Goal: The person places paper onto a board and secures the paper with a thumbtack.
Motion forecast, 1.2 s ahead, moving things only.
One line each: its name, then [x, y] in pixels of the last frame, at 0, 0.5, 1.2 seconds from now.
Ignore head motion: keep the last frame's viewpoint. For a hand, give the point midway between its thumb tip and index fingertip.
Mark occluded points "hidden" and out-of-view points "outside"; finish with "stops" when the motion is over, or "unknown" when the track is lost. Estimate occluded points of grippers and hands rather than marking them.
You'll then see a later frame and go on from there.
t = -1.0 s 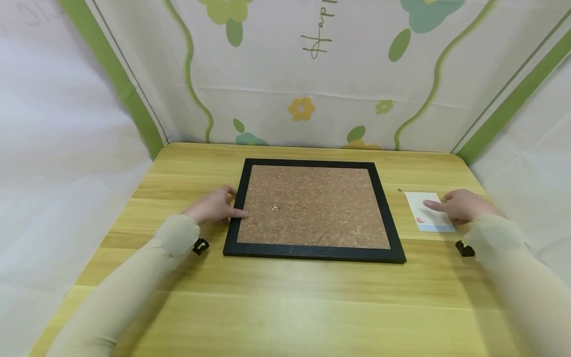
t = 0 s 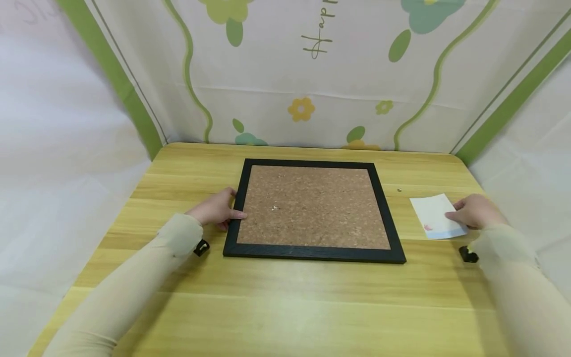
white note paper with blue stripe: [438, 216] [442, 197] [382, 197]
left hand: [241, 205] [241, 204] [276, 195]
right hand: [455, 213] [463, 202] [400, 197]

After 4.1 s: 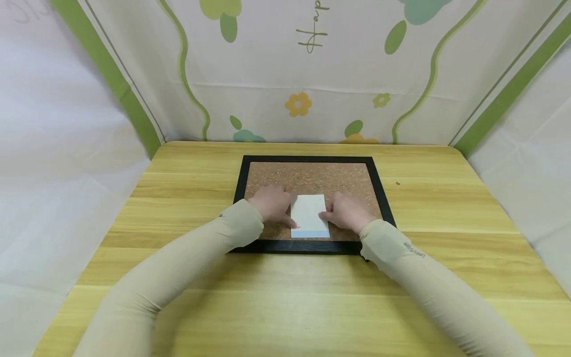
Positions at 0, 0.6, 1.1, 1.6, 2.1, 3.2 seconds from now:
small metal thumbtack: [398, 183] [398, 183] [397, 183] [394, 182] hidden [350, 188]
right hand: [329, 219] [400, 176] [402, 183] [399, 183] [406, 179] [355, 190]

